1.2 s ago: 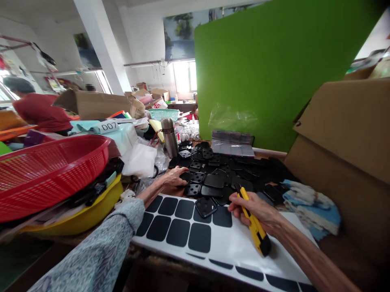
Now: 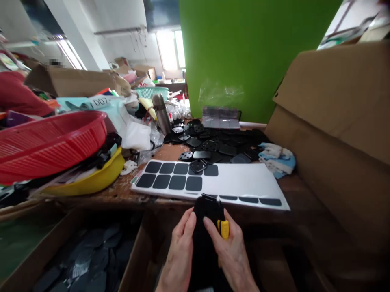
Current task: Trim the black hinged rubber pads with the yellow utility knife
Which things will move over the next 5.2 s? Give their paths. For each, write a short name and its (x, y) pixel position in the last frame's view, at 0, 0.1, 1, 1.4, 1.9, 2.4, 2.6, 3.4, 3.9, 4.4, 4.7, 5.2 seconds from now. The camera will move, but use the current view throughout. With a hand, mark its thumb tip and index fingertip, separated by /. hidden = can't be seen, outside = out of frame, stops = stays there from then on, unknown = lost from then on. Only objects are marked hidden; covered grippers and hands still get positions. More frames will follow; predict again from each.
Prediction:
yellow utility knife: (224, 228) (220, 238) (228, 268) (251, 274) (250, 274) (244, 281) (234, 282) (233, 263) (228, 265) (243, 276) (262, 228) (258, 224)
black hinged rubber pad: (207, 211) (204, 220) (205, 251) (213, 263) (208, 257) (208, 243) (198, 242) (195, 252) (192, 257) (199, 255) (216, 204) (214, 210)
left hand: (195, 219)/(193, 206) (203, 229)/(196, 212) unknown
right hand: (206, 219)/(207, 215) (208, 231)/(206, 224) (221, 261)/(217, 260) (238, 248)/(240, 247) (239, 250)/(235, 250) (234, 251)/(235, 250) (227, 248)/(226, 250) (215, 256)/(205, 246) (214, 257)/(212, 261) (227, 248)/(227, 247) (242, 208)/(239, 206) (238, 217)/(236, 213)

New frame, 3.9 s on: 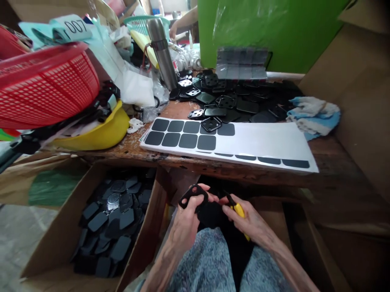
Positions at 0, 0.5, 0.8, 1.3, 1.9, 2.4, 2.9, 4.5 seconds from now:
yellow utility knife: (239, 213) (254, 222) (292, 186) (287, 182) (259, 219) (239, 226) (240, 224) (226, 206)
black hinged rubber pad: (204, 205) (211, 204) (235, 161) (232, 166) (212, 195) (199, 208) (204, 209) (201, 204)
left hand: (202, 195)/(208, 190) (186, 177)/(198, 171) (200, 161)/(207, 156) (215, 165)/(220, 159) (195, 184)/(198, 180) (184, 197)/(186, 187) (184, 208)/(192, 200) unknown
right hand: (225, 206)/(222, 209) (240, 201)/(237, 199) (270, 165)/(261, 165) (263, 174)/(256, 171) (238, 197)/(233, 201) (220, 212)/(219, 212) (226, 208)/(220, 208) (216, 199)/(212, 195)

